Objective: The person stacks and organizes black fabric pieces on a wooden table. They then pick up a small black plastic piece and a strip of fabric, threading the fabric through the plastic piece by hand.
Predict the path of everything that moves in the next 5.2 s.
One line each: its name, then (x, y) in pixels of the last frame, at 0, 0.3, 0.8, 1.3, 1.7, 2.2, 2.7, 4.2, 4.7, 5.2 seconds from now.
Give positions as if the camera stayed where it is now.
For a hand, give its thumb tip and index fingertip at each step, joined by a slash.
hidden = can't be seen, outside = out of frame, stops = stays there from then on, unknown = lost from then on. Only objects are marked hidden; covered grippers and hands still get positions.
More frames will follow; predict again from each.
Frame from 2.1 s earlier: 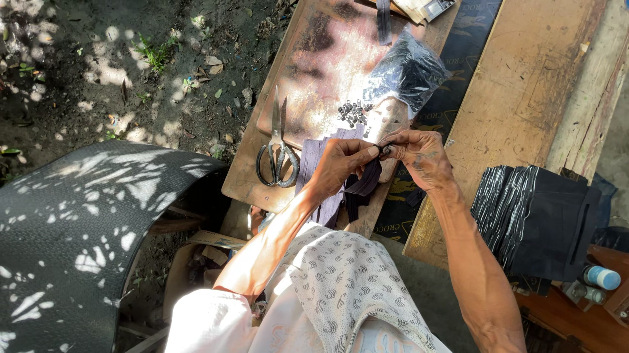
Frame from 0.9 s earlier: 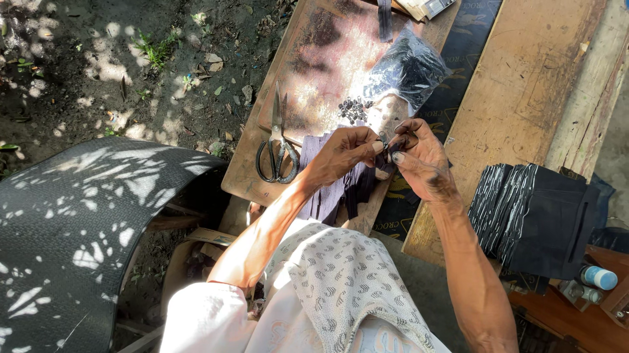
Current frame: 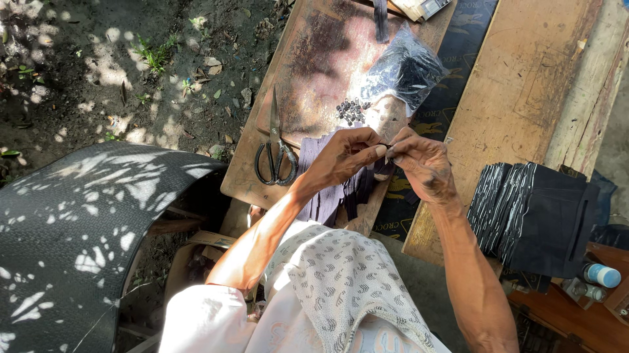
dark purple zipper strip: (383, 167) (383, 166) (379, 168) (380, 170) (381, 170) (380, 170) (380, 171) (370, 165) (374, 164) (370, 155)
left hand: (384, 150)/(380, 159) (383, 148)/(387, 154) (379, 148)/(381, 157) (380, 152)/(381, 159) (380, 154)/(383, 160) (381, 154)/(380, 161) (381, 154)/(380, 160) (377, 143)/(379, 147) (382, 141)/(381, 149) (372, 130)/(368, 140)
right hand: (391, 160)/(393, 153) (399, 154)/(401, 138) (395, 157)/(398, 143) (397, 159)/(397, 146) (399, 158)/(400, 145) (400, 158)/(401, 147) (399, 161)/(401, 148) (376, 168)/(395, 148) (389, 149)/(390, 141) (388, 148)/(386, 144)

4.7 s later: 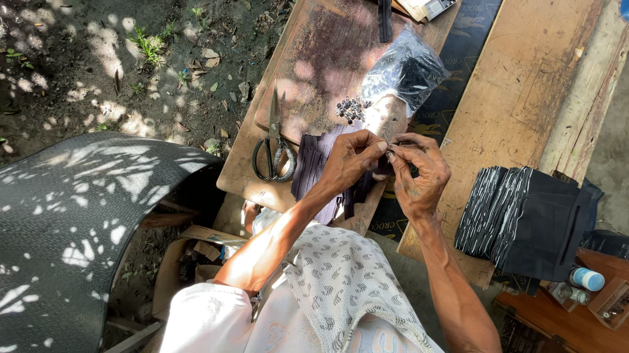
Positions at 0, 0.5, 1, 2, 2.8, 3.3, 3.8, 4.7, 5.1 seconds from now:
dark purple zipper strip: (381, 169) (377, 158) (448, 176) (444, 163) stops
dark purple zipper strip: hidden hidden hidden (367, 174) (367, 162) (372, 160) (376, 162) (352, 170) (352, 169)
left hand: (385, 145)/(383, 153) (374, 133)/(371, 143) (345, 132)/(347, 131) (352, 140)/(348, 132) (371, 146)/(367, 138) (376, 142)/(377, 139) (378, 141)/(376, 131) (351, 159)/(350, 155) (351, 153)/(349, 153)
right hand: (392, 153)/(394, 145) (391, 152)/(389, 148) (446, 174)/(447, 170) (376, 153)/(381, 147) (376, 146)/(395, 134) (388, 145)/(386, 138) (388, 144)/(389, 140) (375, 143)/(371, 141) (369, 137)/(362, 128)

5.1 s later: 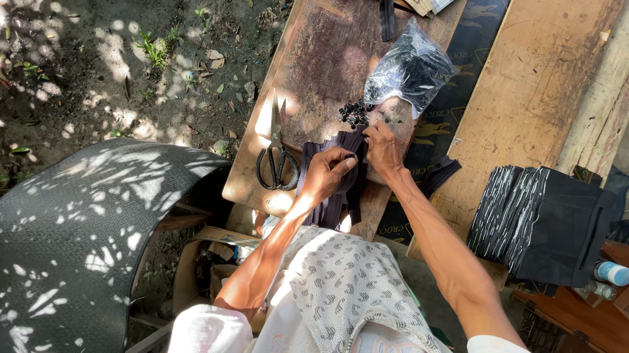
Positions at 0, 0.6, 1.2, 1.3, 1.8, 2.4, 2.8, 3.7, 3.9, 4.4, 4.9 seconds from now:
dark purple zipper strip: (356, 175) (357, 171) (372, 176) (374, 175) (371, 176) (371, 173) (381, 163) (383, 169) (383, 172) (381, 173) (378, 174)
left hand: (354, 160)/(352, 159) (359, 156)/(360, 157) (377, 157)/(382, 157) (380, 158)/(383, 159) (380, 158)/(382, 162) (379, 153)/(380, 158) (377, 148)/(376, 157) (383, 157)/(379, 163) (384, 159)/(379, 164) (387, 161)/(377, 166) (387, 160)/(383, 163)
right hand: (374, 139)/(365, 130) (386, 151)/(386, 147) (407, 146)/(404, 140) (405, 149)/(402, 143) (396, 156)/(393, 148) (391, 154)/(391, 143) (391, 156)/(395, 134) (396, 168)/(404, 134) (396, 167)/(403, 133) (399, 167)/(403, 146) (397, 169)/(395, 156)

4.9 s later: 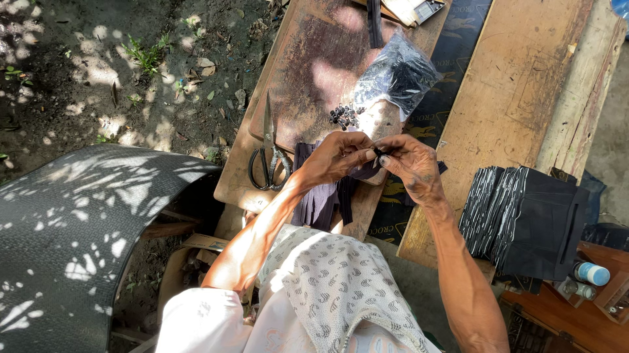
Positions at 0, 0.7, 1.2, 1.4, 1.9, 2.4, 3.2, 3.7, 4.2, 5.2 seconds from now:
dark purple zipper strip: (367, 171) (367, 172) (368, 172) (370, 172) (373, 174) (374, 174) (374, 176) (377, 175) stops
right hand: (385, 164)/(383, 152) (389, 155)/(388, 142) (388, 155)/(389, 143) (388, 157)/(388, 144) (389, 161)/(390, 147) (390, 160)/(391, 149) (388, 161)/(391, 148) (390, 161)/(397, 144) (393, 164)/(398, 150) (396, 164)/(399, 151)

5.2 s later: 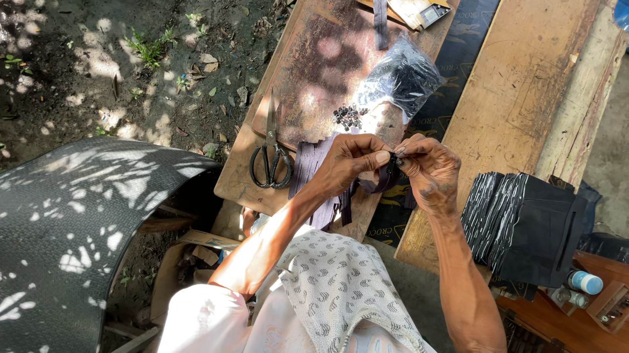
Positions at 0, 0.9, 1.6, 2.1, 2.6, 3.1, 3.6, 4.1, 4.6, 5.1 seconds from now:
dark purple zipper strip: (386, 176) (385, 161) (381, 158) (398, 151) (444, 185) (442, 163) stops
dark purple zipper strip: hidden hidden hidden hidden hidden (362, 171) (365, 176) (379, 176) (373, 171) (357, 175)
left hand: (387, 157)/(389, 162) (382, 147)/(384, 150) (381, 132)/(375, 146) (384, 135)/(378, 147) (383, 142)/(379, 139) (342, 135)/(342, 130) (341, 139)/(342, 135) (379, 158)/(380, 142) (377, 147)/(370, 145) (365, 163)/(361, 157)
right hand: (401, 166)/(405, 154) (386, 166)/(402, 151) (396, 148)/(393, 149) (385, 159)/(392, 146) (438, 184)/(450, 175) (367, 167)/(368, 154) (368, 173)/(372, 171) (391, 162)/(392, 156) (392, 150)/(386, 147) (372, 150)/(369, 147)

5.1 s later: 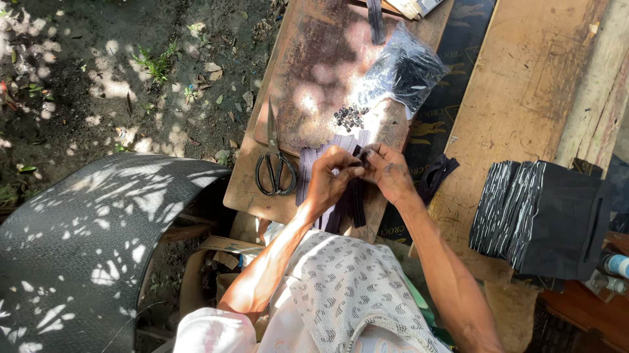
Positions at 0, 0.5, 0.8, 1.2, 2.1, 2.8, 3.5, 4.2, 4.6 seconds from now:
dark purple zipper strip: (353, 181) (334, 171) (335, 168) (348, 175) (368, 185) (371, 177) (375, 180) stops
small black zipper slider: hidden hidden (356, 128) (369, 135) (389, 158) (386, 155) (377, 152) (381, 158) (380, 160)
left hand: (359, 169)/(355, 164) (337, 149)/(337, 150) (338, 146)/(340, 150) (348, 150)/(352, 148) (381, 161)/(382, 167) (378, 156)/(380, 161) (368, 148)/(371, 158) (378, 161)/(375, 167) (375, 160)/(374, 166)
right hand: (368, 153)/(364, 150) (373, 133)/(366, 132) (371, 132)/(370, 136) (375, 135)/(375, 129) (397, 157)/(395, 148) (389, 157)/(388, 149) (387, 160)/(393, 132) (388, 170)/(395, 137) (388, 170)/(392, 136)

